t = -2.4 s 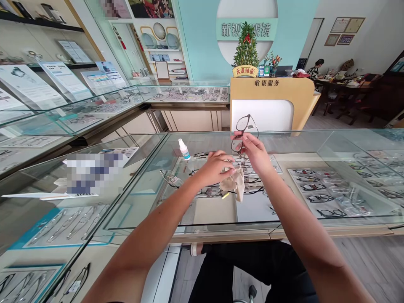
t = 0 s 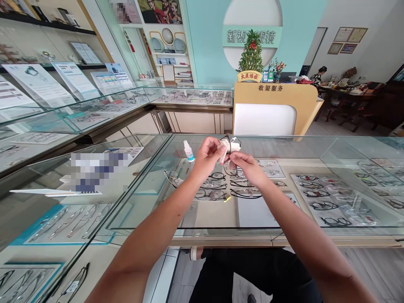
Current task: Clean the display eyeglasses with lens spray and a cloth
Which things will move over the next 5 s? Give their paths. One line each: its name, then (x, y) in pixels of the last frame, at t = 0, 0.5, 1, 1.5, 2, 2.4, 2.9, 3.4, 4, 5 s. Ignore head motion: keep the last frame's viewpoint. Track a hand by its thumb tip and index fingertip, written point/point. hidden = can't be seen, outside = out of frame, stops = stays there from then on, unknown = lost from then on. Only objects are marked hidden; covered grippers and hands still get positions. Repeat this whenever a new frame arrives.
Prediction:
beige cleaning cloth: (227, 147) (229, 151) (229, 150) (230, 149) (227, 150) (229, 148) (229, 147) (227, 149) (226, 150) (231, 163)
thin dark round-framed eyeglasses: (229, 152) (228, 154) (228, 153) (228, 154) (225, 154) (226, 154) (229, 154) (229, 153) (226, 155) (235, 146)
left hand: (227, 146)/(219, 147) (220, 141)/(224, 158) (227, 148)/(228, 157) (229, 151)/(228, 154) (222, 142)/(222, 155) (229, 150)/(225, 148) (229, 153)/(227, 146) (224, 148)/(226, 151) (220, 141)/(223, 152) (236, 161)/(236, 161)
right hand: (229, 155)/(227, 166) (230, 156)/(227, 166) (231, 155)/(231, 166) (229, 156)/(231, 167) (227, 158)/(223, 170) (227, 157)/(224, 169) (230, 155)/(227, 167) (230, 155)/(226, 168) (227, 157)/(225, 170) (239, 148)/(229, 151)

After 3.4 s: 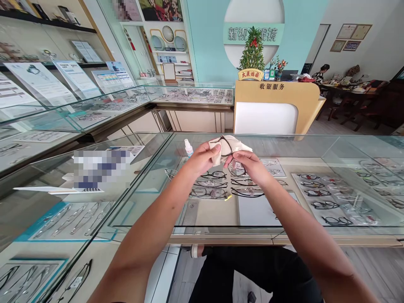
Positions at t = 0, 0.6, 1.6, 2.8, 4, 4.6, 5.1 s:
beige cleaning cloth: (227, 147) (227, 148) (231, 162) (230, 160) (232, 161) (248, 165) (250, 183)
thin dark round-framed eyeglasses: (229, 151) (226, 154) (235, 145) (236, 145) (235, 146) (265, 129) (260, 130)
left hand: (224, 146)/(226, 150) (221, 139)/(224, 151) (237, 159)/(236, 159) (235, 156)/(235, 157) (233, 149)/(234, 156) (248, 166)/(242, 167) (248, 181)/(246, 177)
right hand: (231, 154)/(227, 167) (228, 156)/(226, 168) (239, 146)/(229, 149) (238, 146)/(228, 148) (237, 148)/(228, 150) (269, 128)/(260, 129) (264, 130)/(255, 137)

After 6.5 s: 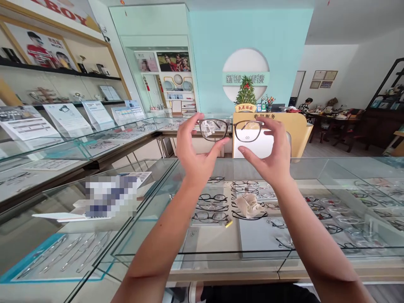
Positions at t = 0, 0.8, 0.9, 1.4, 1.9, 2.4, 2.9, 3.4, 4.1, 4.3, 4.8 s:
thin dark round-framed eyeglasses: (231, 129) (234, 119) stops
left hand: (227, 141)/(200, 115) (226, 135)/(201, 105) (226, 135)/(201, 106) (227, 135)/(206, 110) (228, 136)/(207, 110) (227, 134)/(208, 110) (227, 134)/(211, 111) (230, 135)/(212, 112) (227, 134)/(209, 112) stops
right hand: (240, 149)/(257, 120) (248, 135)/(263, 106) (248, 135)/(262, 107) (246, 135)/(258, 110) (246, 135)/(257, 112) (247, 135)/(260, 111) (246, 135)/(259, 114) (246, 135)/(258, 116) (249, 135)/(258, 110) stops

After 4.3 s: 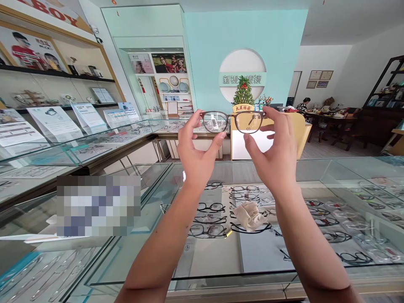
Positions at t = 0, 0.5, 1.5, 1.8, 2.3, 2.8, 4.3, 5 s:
thin dark round-framed eyeglasses: (232, 120) (232, 121) (231, 146) (228, 173) (227, 175) (228, 176) (229, 176) (232, 185)
left hand: (224, 135)/(200, 111) (223, 135)/(198, 110) (223, 158)/(204, 138) (221, 180)/(205, 167) (222, 183)/(206, 168) (222, 183)/(208, 168) (224, 184)/(210, 168) (227, 189)/(221, 170)
right hand: (249, 137)/(260, 106) (250, 134)/(259, 106) (264, 144)/(257, 139) (253, 167)/(247, 163) (250, 170)/(245, 167) (251, 170)/(244, 169) (249, 171)/(247, 173) (241, 180)/(239, 184)

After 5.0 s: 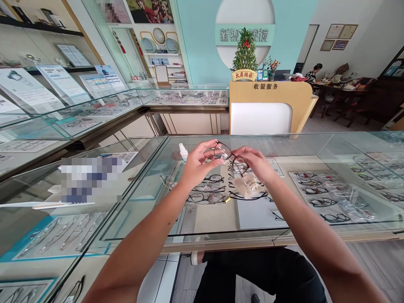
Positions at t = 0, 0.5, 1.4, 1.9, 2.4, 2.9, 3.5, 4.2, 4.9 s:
thin dark round-framed eyeglasses: (229, 157) (229, 161) (227, 155) (213, 151) (212, 167) stops
black eyeglasses with thin metal temples: (203, 159) (203, 159) (203, 159) (203, 159) (203, 159) (203, 159) (214, 157) (233, 150) (230, 155)
left hand: (224, 161)/(217, 142) (224, 162)/(221, 143) (231, 162)/(230, 162) (212, 153)/(213, 155) (207, 166)/(210, 169) (208, 168)/(210, 169) (211, 161)/(210, 170) (220, 160)/(229, 155) (225, 159)/(221, 158)
right hand: (238, 153)/(236, 156) (234, 157)/(231, 161) (231, 159)/(225, 159) (238, 156)/(248, 167) (242, 153)/(256, 164) (243, 152)/(257, 163) (240, 154)/(253, 164) (229, 157)/(229, 160) (228, 161)/(230, 165)

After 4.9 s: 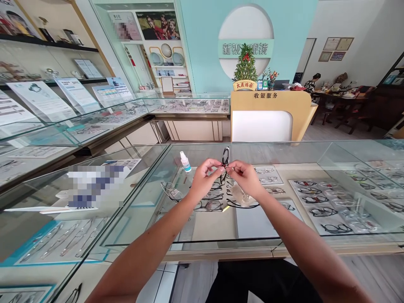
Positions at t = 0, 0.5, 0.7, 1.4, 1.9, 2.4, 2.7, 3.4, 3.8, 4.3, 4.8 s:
small white spray bottle with blue label: (185, 162) (185, 162) (185, 162) (185, 162) (185, 162) (185, 162) (185, 162) (185, 162) (185, 162) (185, 160) (190, 152)
black eyeglasses with thin metal temples: (225, 166) (224, 166) (225, 166) (224, 164) (227, 166) (216, 160) (203, 152) (224, 164) (231, 162) (234, 156) (234, 156)
left hand: (223, 168)/(220, 166) (222, 168)/(221, 170) (222, 167)/(220, 169) (222, 166)/(222, 167) (227, 170)/(226, 171) (218, 162)/(217, 163) (205, 154)/(204, 154) (223, 168)/(225, 167) (208, 158)/(205, 148) (191, 162)/(185, 160) (195, 151)/(194, 146)
right hand: (226, 169)/(228, 173) (226, 169)/(228, 173) (228, 167)/(231, 171) (246, 154)/(251, 148) (230, 165)/(236, 154) (237, 163)/(237, 152) (235, 162)/(234, 166) (222, 173)/(219, 167) (230, 166)/(227, 162) (232, 163)/(228, 161) (234, 161)/(229, 160)

